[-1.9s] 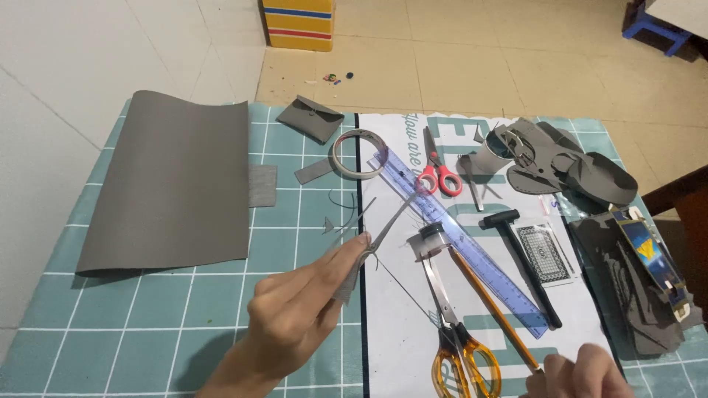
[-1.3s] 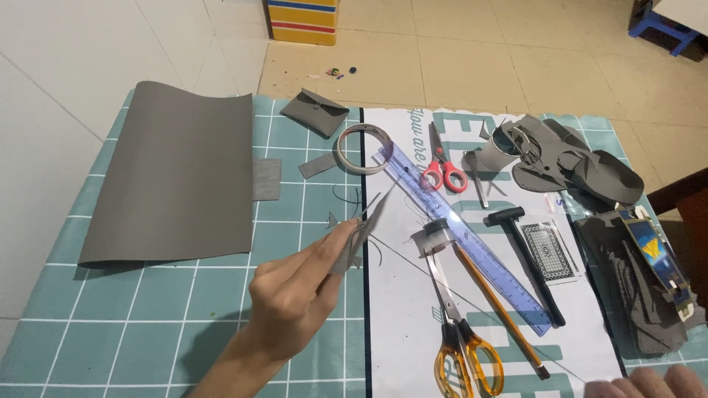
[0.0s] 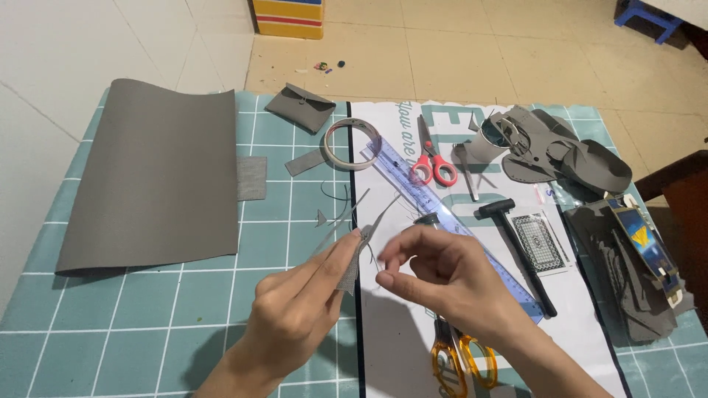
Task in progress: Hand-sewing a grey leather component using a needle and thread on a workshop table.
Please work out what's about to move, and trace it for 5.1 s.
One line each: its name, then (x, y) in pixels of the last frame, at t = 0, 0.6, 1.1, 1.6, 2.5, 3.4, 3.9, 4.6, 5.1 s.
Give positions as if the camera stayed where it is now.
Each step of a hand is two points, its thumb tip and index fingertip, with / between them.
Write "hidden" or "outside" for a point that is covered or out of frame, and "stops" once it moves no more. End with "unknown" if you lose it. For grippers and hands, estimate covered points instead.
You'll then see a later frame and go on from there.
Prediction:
grey leather piece being stitched: (361, 245) (359, 245) (355, 244) (356, 243) (357, 247) (359, 245) (363, 248) (357, 239) (342, 258)
sewing needle with thread: (383, 265) (386, 260) (381, 277) (377, 282) (380, 255) (427, 273) hidden hidden (480, 277)
left hand: (326, 262)/(354, 238) (332, 259)/(352, 235) (324, 263)/(344, 234) (326, 262)/(346, 237) (320, 264)/(350, 239) (319, 268)/(346, 241) (325, 267)/(352, 242) (324, 259)/(338, 231) (325, 229)/(330, 229)
right hand: (381, 277)/(382, 265) (395, 269)/(398, 269) (387, 291)/(394, 298) (387, 284)/(359, 279) (389, 262)/(389, 262) (389, 277)/(425, 243) (388, 265)/(395, 250) (400, 323)/(397, 327) (498, 271)/(465, 222)

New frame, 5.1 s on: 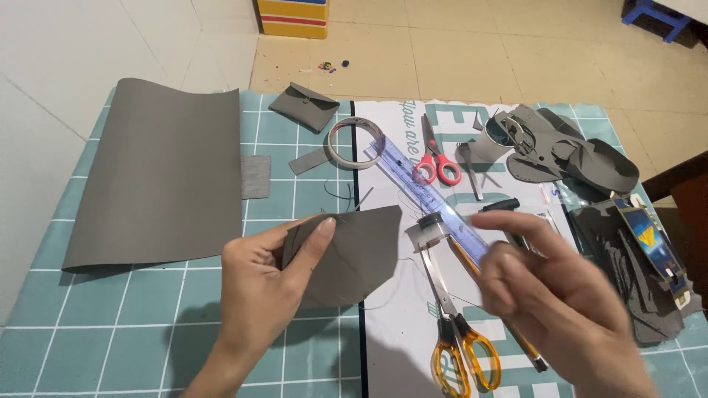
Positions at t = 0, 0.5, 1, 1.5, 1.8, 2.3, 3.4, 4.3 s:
grey leather piece being stitched: (345, 256) (325, 249) (341, 265) (367, 288) (364, 291) (367, 292) (369, 266) (371, 256)
sewing needle with thread: (485, 276) (595, 305) (587, 274) (401, 264) (381, 256) (378, 257) (375, 261) (373, 260)
left hand: (329, 228)/(334, 227) (311, 218)/(285, 272) (336, 242)/(341, 232) (361, 265)/(365, 250) (359, 264)/(368, 254) (361, 266)/(366, 248) (344, 280)/(364, 252) (363, 280)/(367, 252)
right hand: (502, 270)/(469, 221) (602, 342)/(626, 346) (603, 296)/(595, 302) (417, 266)/(410, 266) (391, 263)/(389, 261) (390, 265)/(387, 256) (382, 268)/(382, 268) (380, 265)/(379, 270)

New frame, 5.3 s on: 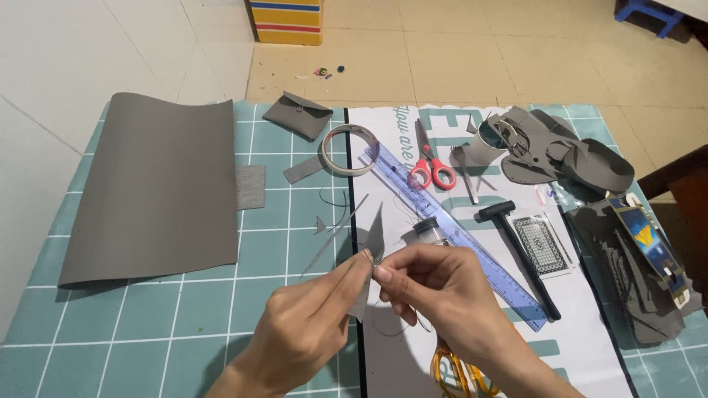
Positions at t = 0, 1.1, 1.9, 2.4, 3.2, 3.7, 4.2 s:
grey leather piece being stitched: (367, 260) (359, 257) (390, 302) (379, 343) (388, 338) (374, 335) (364, 339)
sewing needle with thread: (374, 266) (363, 266) (380, 254) (400, 219) (474, 132) (414, 217) (382, 273)
left hand: (335, 284)/(366, 260) (324, 271)/(350, 248) (369, 297)/(380, 273) (380, 308)/(392, 288) (378, 306)/(389, 290) (377, 299)/(386, 291) (377, 306)/(388, 299)
right hand: (377, 273)/(378, 283) (364, 267)/(365, 280) (399, 247)/(388, 247) (392, 238)/(393, 247) (475, 150)/(475, 152) (418, 231)/(412, 208) (394, 291)/(389, 291)

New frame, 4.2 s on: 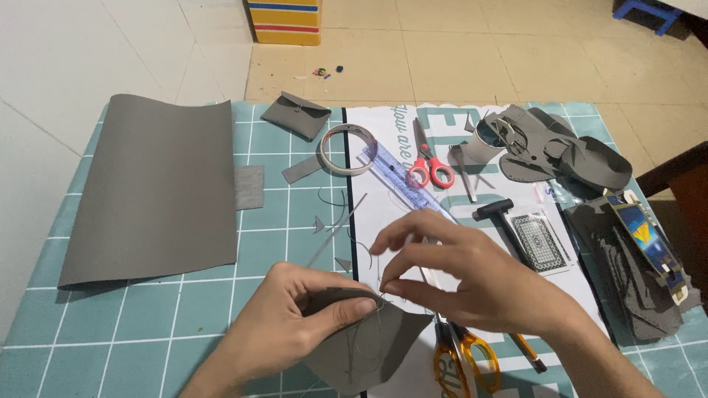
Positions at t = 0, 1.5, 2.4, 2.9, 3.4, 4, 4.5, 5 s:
grey leather piece being stitched: (362, 337) (355, 346) (358, 347) (357, 348) (351, 350) (358, 358) (354, 341) (349, 357)
sewing needle with thread: (378, 271) (375, 281) (375, 276) (374, 277) (372, 285) (391, 278) (407, 257) (379, 271)
left hand: (374, 304)/(385, 297) (372, 308)/(379, 315) (371, 311)/(381, 310) (370, 310)/(381, 309) (367, 312)/(379, 316) (371, 320)/(383, 312) (359, 306)/(371, 300) (352, 316)/(362, 319)
right hand: (391, 289)/(386, 288) (391, 295)/(393, 295) (390, 299)/(383, 295) (389, 303)/(382, 303) (390, 297)/(381, 293) (402, 262)/(402, 266) (415, 257)/(410, 262) (396, 274)/(395, 275)

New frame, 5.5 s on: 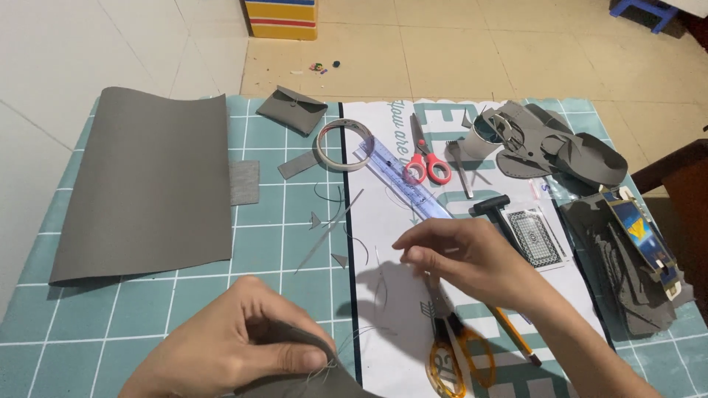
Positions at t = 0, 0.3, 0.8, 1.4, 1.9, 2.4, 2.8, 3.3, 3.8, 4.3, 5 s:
grey leather piece being stitched: (310, 376) (319, 381) (328, 392) (347, 344) (337, 330) (334, 357) (339, 367) (293, 394) stops
sewing needle with thread: (377, 256) (376, 265) (374, 275) (428, 154) (444, 127) (451, 117) (432, 163) (456, 175) (490, 167) (461, 182) (459, 179)
small thread spool: hidden (439, 236) (422, 258) stops
left hand: (332, 361)/(337, 370) (332, 362)/(348, 361) (344, 367)/(353, 354) (352, 314)/(358, 299) (333, 304)/(338, 292) (338, 330)/(342, 308) (339, 334)/(347, 322) (281, 348)/(298, 337) stops
right hand: (409, 253)/(397, 254) (380, 271)/(396, 279) (393, 276)/(399, 282) (434, 164)/(433, 159) (444, 136)/(440, 131) (453, 133)/(451, 127) (441, 180)/(437, 174) (473, 189)/(465, 185) (481, 181)/(484, 186) (459, 201)/(463, 209) (457, 196)/(451, 202)

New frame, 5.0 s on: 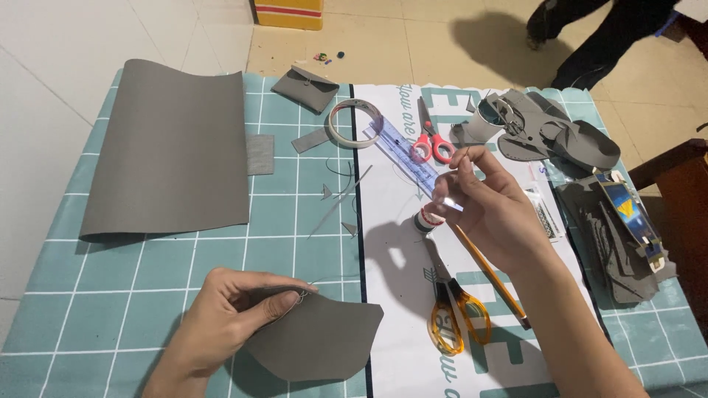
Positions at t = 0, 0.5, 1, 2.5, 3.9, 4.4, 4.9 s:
grey leather piece being stitched: (313, 334) (331, 331) (347, 342) (342, 345) (348, 360) (358, 359) (362, 324)
sewing needle with thread: (465, 147) (486, 114) (486, 103) (465, 105) (490, 83) (480, 92) (499, 119)
left hand: (297, 297)/(310, 289) (319, 295)/(327, 286) (337, 309)/(347, 297) (329, 311)/(339, 300) (347, 329)/(356, 320) (352, 326)/(360, 317) (350, 325)/(360, 310)
right hand: (462, 163)/(456, 169) (494, 127)/(493, 133) (483, 112)/(485, 124) (471, 118)/(468, 124) (486, 91)/(479, 108) (476, 101)/(471, 118) (512, 128)/(503, 129)

